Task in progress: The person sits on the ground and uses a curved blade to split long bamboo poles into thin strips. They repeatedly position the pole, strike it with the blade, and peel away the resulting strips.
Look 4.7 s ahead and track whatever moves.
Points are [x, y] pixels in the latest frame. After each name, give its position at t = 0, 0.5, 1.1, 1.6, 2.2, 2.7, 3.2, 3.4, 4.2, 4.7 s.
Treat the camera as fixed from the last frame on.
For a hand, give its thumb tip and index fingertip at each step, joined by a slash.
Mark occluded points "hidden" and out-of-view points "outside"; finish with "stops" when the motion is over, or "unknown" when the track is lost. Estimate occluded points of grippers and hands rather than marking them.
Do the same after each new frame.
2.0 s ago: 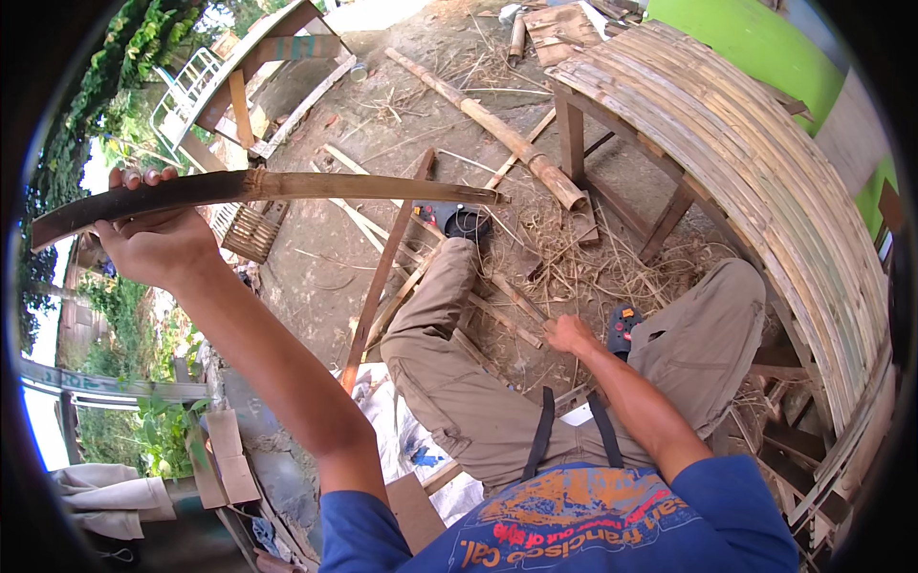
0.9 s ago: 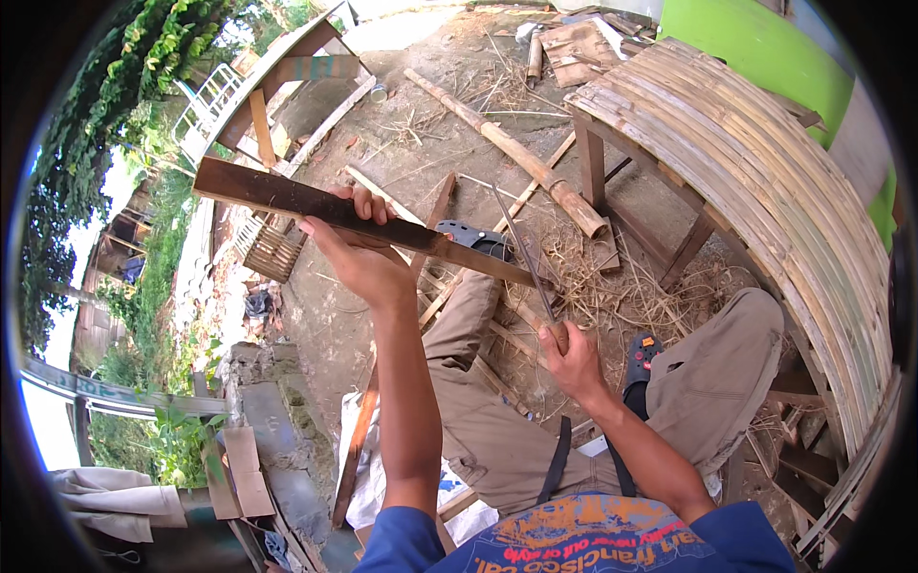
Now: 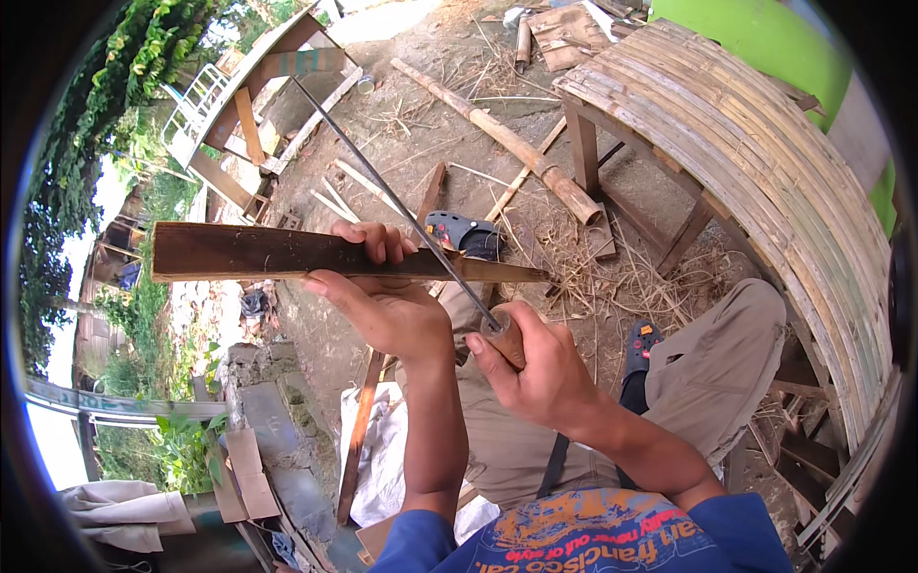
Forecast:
short bamboo strip with a dark end: [402, 262] [406, 263] [397, 272] [389, 274] [400, 265] [400, 256] [379, 282] [384, 311] [356, 327] [356, 332]
machete with a wooden handle: [427, 241] [450, 253] [465, 274] [485, 279] [519, 290] [547, 299] [574, 303] [575, 307] [567, 319] [556, 304]
left hand: [293, 282]/[358, 233] [274, 285]/[332, 235] [263, 306]/[313, 257] [252, 300]/[299, 261] [245, 280]/[290, 247] [240, 259]/[286, 227] [241, 305]/[268, 276] [255, 338]/[271, 322] [238, 345]/[263, 334] [218, 336]/[245, 319]
right hand: [478, 338]/[502, 327] [486, 334]/[511, 332] [490, 324]/[512, 325] [510, 319]/[525, 317] [542, 335]/[552, 328] [561, 343]/[572, 341] [581, 350]/[588, 342] [586, 354]/[590, 344] [567, 335]/[588, 309] [539, 341]/[557, 314]

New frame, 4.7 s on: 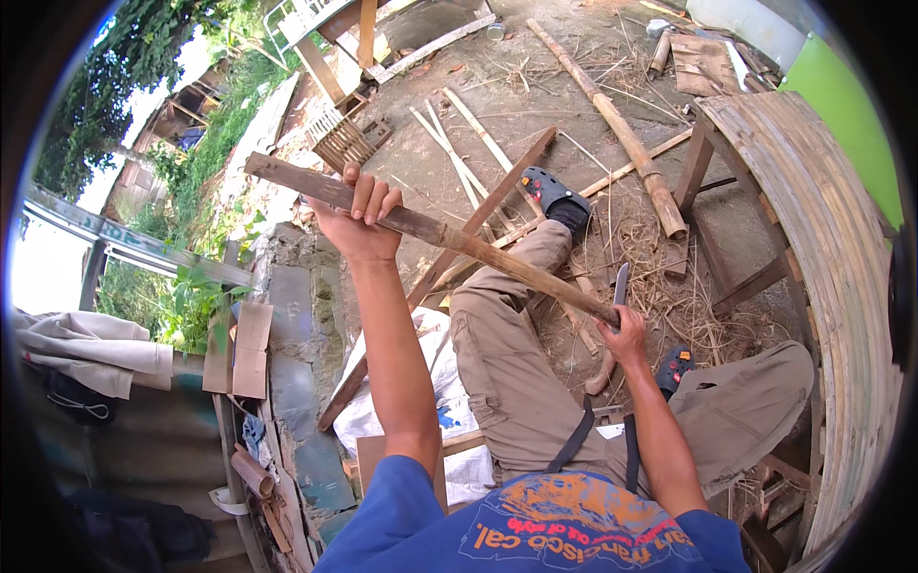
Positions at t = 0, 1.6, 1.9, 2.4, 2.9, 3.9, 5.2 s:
short bamboo strip with a dark end: [445, 236] [643, 252] stops
machete with a wooden handle: [620, 294] [629, 308] [639, 289] [639, 289] [639, 289] hidden hidden
left hand: [301, 187]/[346, 176] [560, 305]/[565, 313] [559, 298]/[565, 305] [553, 300]/[557, 306] [522, 215]/[535, 226] [766, 132]/[757, 106] [827, 162]/[815, 151]
right hand: [593, 321]/[616, 303] [614, 349]/[636, 347] [605, 342]/[620, 324] [583, 351]/[601, 334] [670, 219]/[682, 218] [878, 264]/[888, 268] [881, 270]/[884, 275]

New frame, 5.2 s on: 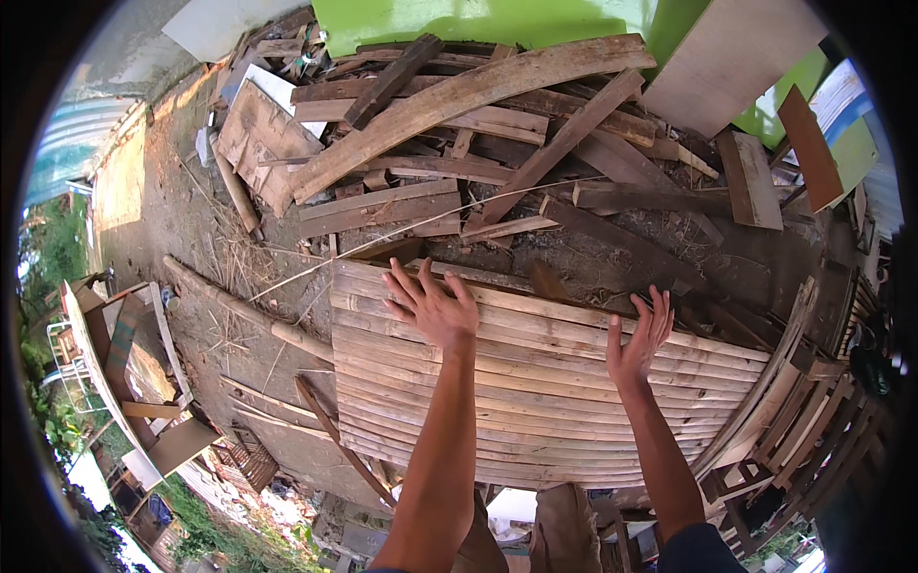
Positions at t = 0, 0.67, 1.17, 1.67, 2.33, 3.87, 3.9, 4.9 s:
long split bamboo pole: [631, 208] [582, 210] [585, 216] [595, 200] [644, 254] hidden hidden hidden
left hand: [447, 275]/[424, 262] [454, 281]/[442, 277] [456, 290]/[444, 283] [449, 283]/[422, 270] [424, 265]/[394, 248] outside outside unknown
right hand: [614, 317]/[628, 298] [529, 239]/[520, 217] [528, 236]/[527, 231] [513, 233]/[517, 213] [550, 281]/[559, 252] unknown

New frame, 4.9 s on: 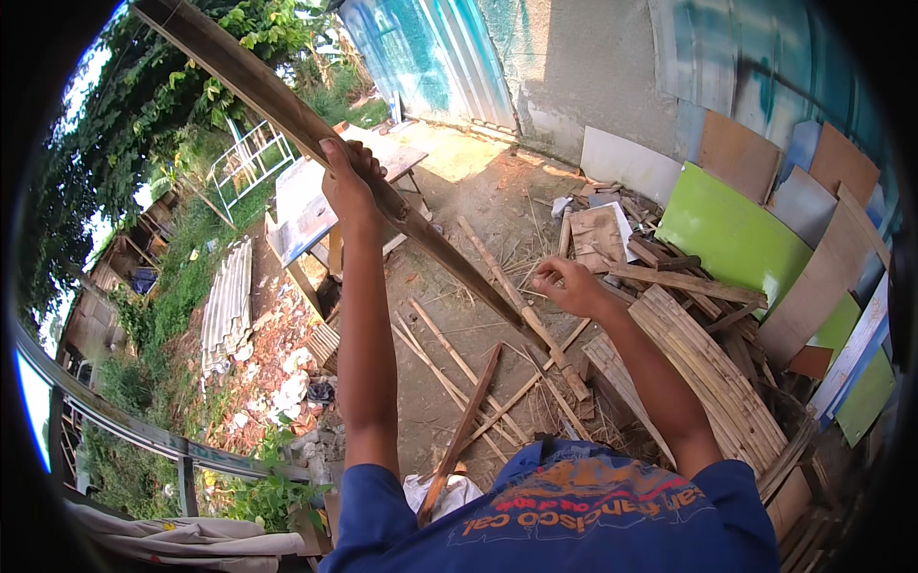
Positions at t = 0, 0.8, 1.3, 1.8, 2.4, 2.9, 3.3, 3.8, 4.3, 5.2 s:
machete with a wooden handle: hidden [577, 431] [577, 431] [577, 431] [567, 437] [568, 453] [557, 456] [559, 454] [555, 457] [578, 435]
long split bamboo pole: [394, 208] [451, 348] [485, 326] [490, 333] [494, 363] [502, 365] [501, 385] [490, 390] [474, 397] [503, 384]
left hand: [329, 145]/[362, 152] [425, 335]/[436, 329] [454, 300]/[458, 285] [461, 281]/[474, 262] [461, 339]/[499, 317] [470, 356]/[500, 338] [475, 373]/[489, 354] [461, 385]/[476, 363] [458, 406]/[465, 381] [497, 383]/[500, 369]
right hand: [540, 289]/[546, 277] [627, 475]/[632, 479] [593, 440]/[598, 442] [578, 470]/[592, 466] [577, 447]/[585, 445] [571, 465]/[582, 459] [568, 465]/[582, 448] [575, 473]/[581, 460] [559, 465]/[568, 459] [568, 450]/[571, 444]

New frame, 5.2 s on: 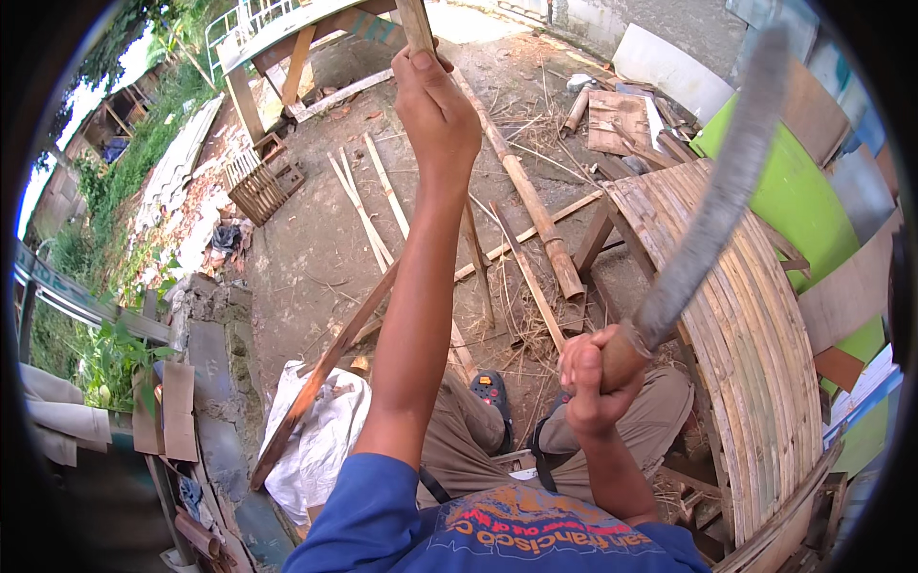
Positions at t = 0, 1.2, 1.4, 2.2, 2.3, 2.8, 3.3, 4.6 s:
machete with a wooden handle: [696, 244] [648, 313] [498, 348] [549, 366] [546, 374] [554, 358] [557, 355] [557, 348]
long split bamboo pole: [438, 93] [442, 97] [400, 94] [352, 94] [346, 82] [366, 51] [395, 84] [407, 10]
left hand: [419, 57]/[441, 61] [409, 65]/[441, 68] [367, 74]/[409, 61] [304, 84]/[372, 75] [306, 85]/[374, 76] [386, 66]/[377, 65] [398, 62]/[390, 69] [436, 59]/[431, 67]
right hand: [569, 354]/[578, 340] [523, 369]/[522, 370] [486, 392]/[490, 389] [539, 418]/[544, 426] [538, 423]/[545, 428] [541, 399]/[547, 405] [544, 394]/[549, 406] [544, 387]/[552, 382]

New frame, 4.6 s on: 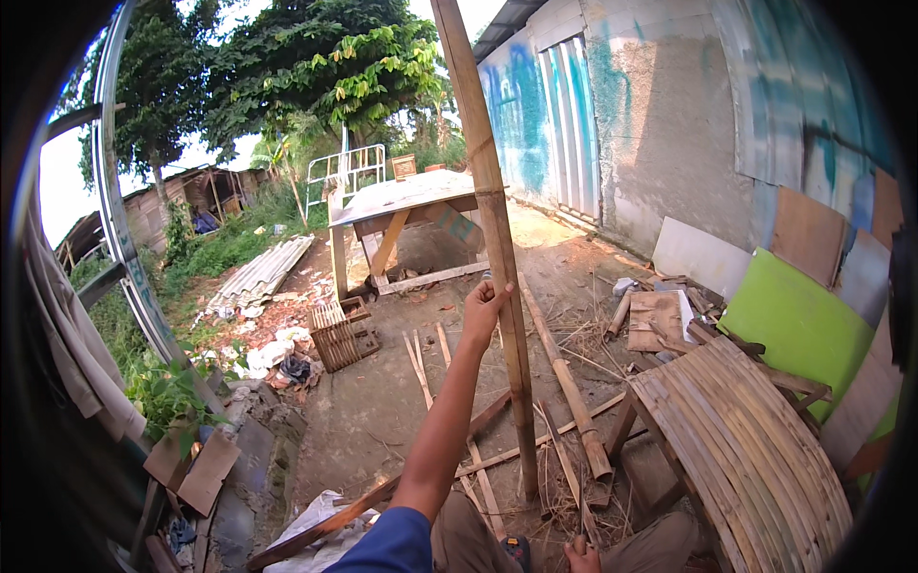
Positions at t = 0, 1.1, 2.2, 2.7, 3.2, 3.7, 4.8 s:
machete with a wooden handle: [581, 509] [553, 529] [567, 547] [596, 509] [610, 446] [695, 416] [679, 482]
long split bamboo pole: [498, 244] [476, 307] [405, 365] [367, 377] [438, 341] [525, 408] [510, 431]
left hand: [513, 284]/[509, 289] [446, 278]/[488, 296] [381, 326]/[392, 337] [313, 343]/[336, 352] [379, 345]/[381, 349] [507, 395]/[507, 384] [405, 407]/[424, 409]
right hand: [566, 543]/[574, 542] [546, 558]/[554, 571] [546, 562]/outside [582, 538]/[579, 549] [591, 485]/[589, 497] [667, 450]/[655, 447] [643, 519]/[642, 517]

